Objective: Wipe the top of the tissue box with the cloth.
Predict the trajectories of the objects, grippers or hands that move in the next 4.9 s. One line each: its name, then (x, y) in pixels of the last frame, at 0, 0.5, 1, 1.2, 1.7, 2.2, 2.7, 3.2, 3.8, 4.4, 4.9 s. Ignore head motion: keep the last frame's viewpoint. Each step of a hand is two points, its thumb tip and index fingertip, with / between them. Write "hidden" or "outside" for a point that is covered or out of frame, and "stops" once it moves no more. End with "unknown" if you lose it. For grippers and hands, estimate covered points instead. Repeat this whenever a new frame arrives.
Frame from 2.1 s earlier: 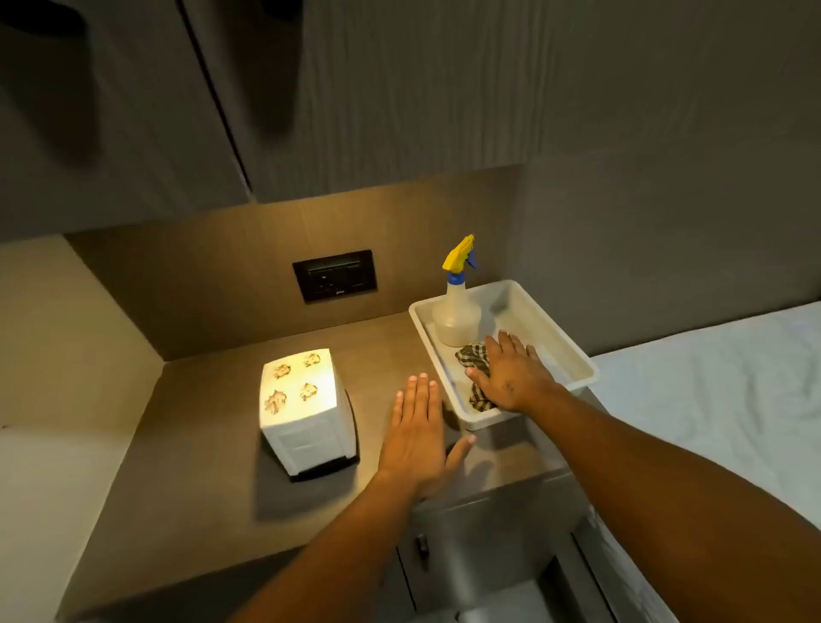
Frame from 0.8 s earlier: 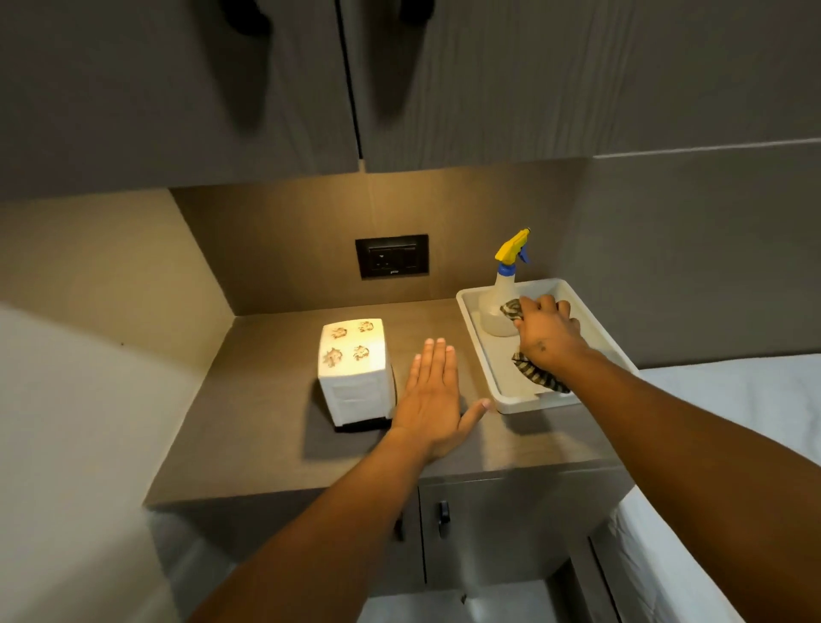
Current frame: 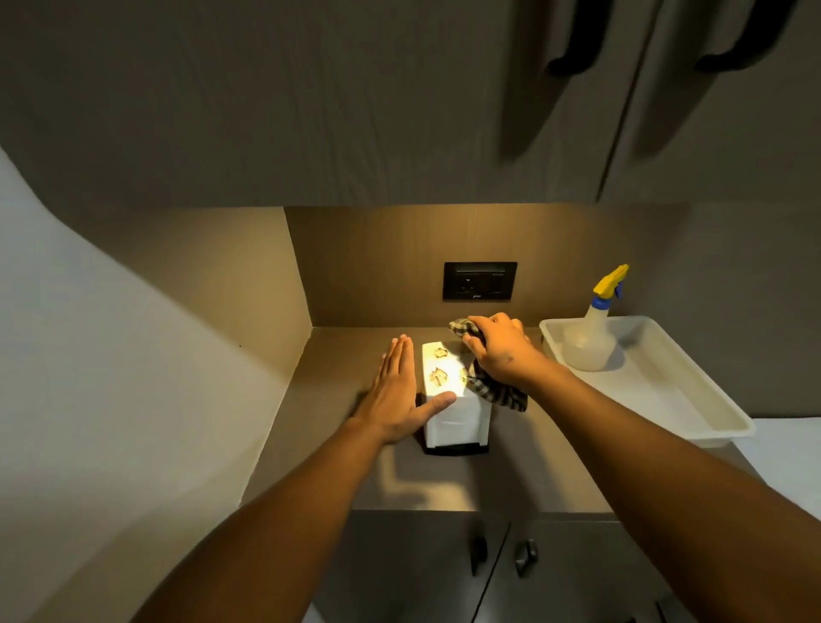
striped checkered cloth: (488, 370) (472, 376) (472, 375) (464, 374) (463, 370) (467, 355) (453, 357) (459, 359) (456, 379) (467, 379) (458, 370)
left hand: (455, 394)/(406, 334) (464, 414)/(432, 352) (466, 415)/(438, 356) (465, 417)/(438, 357) (466, 422)/(439, 356) (466, 425)/(439, 357) (468, 424)/(440, 357) (471, 420)/(447, 362) (468, 421)/(439, 359) (470, 424)/(444, 358) (456, 413)/(445, 362)
right hand: (465, 334)/(467, 321) (459, 339)/(465, 325) (459, 337)/(465, 326) (455, 355)/(461, 335) (457, 357)/(459, 340) (441, 351)/(439, 348) (445, 356)/(442, 338) (433, 367)/(426, 349) (445, 384)/(434, 364) (467, 384)/(458, 359) (434, 376)/(425, 361)

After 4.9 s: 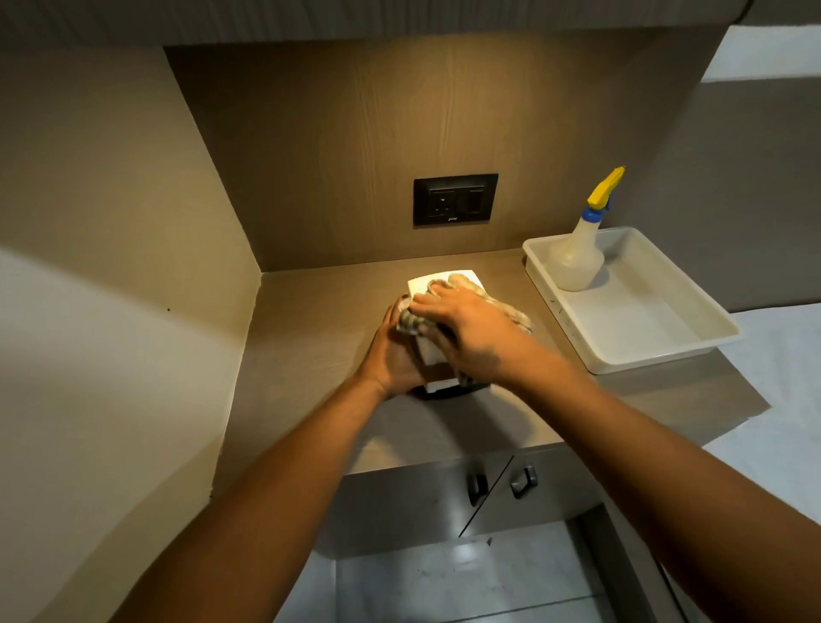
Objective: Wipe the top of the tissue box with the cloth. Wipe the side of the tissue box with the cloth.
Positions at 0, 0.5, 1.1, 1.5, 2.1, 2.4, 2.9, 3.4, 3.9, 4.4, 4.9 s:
striped checkered cloth: (455, 312) (456, 293) (523, 343) (509, 328) (485, 327) (485, 342) (486, 328) (480, 320) (487, 346) (480, 337) (479, 324)
left hand: (447, 357)/(428, 302) (466, 372)/(426, 300) (463, 378)/(423, 289) (487, 266)/(445, 260) (464, 276)/(433, 256) (461, 278)/(431, 257) stops
right hand: (424, 322)/(410, 305) (433, 281)/(425, 267) (549, 314)/(528, 312) (541, 299)/(511, 300) (498, 290)/(478, 293) (506, 316)/(486, 315) (498, 292)/(484, 285) (491, 276)/(476, 274) (507, 310)/(488, 306) (494, 299)/(479, 301) (489, 286)/(476, 289)

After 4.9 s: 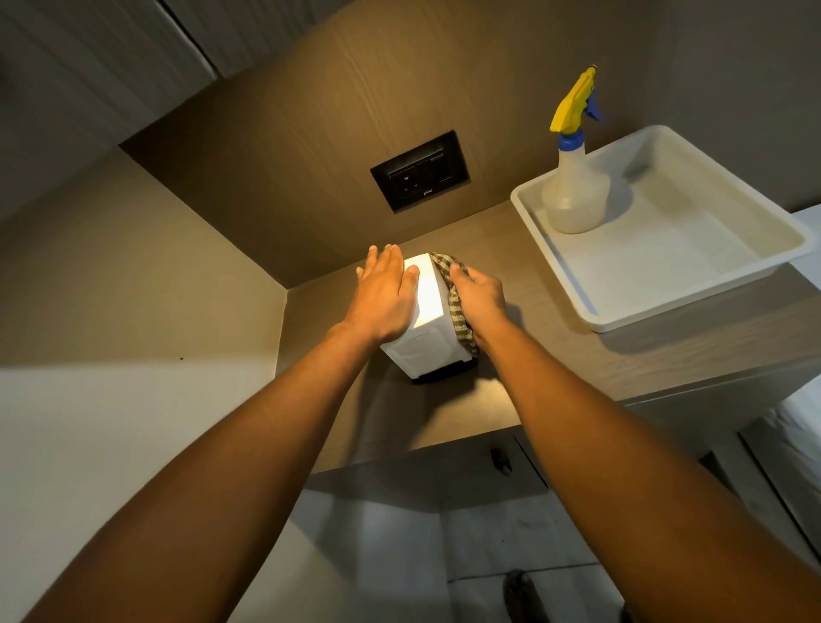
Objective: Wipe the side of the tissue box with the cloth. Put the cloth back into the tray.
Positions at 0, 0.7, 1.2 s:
striped checkered cloth: (455, 304) (497, 280) (674, 225)
left hand: (412, 267)/(394, 247) (416, 263)/(394, 241) (574, 293)/(533, 251)
right hand: (454, 264)/(448, 268) (509, 235)/(495, 239) (671, 167)/(664, 177)

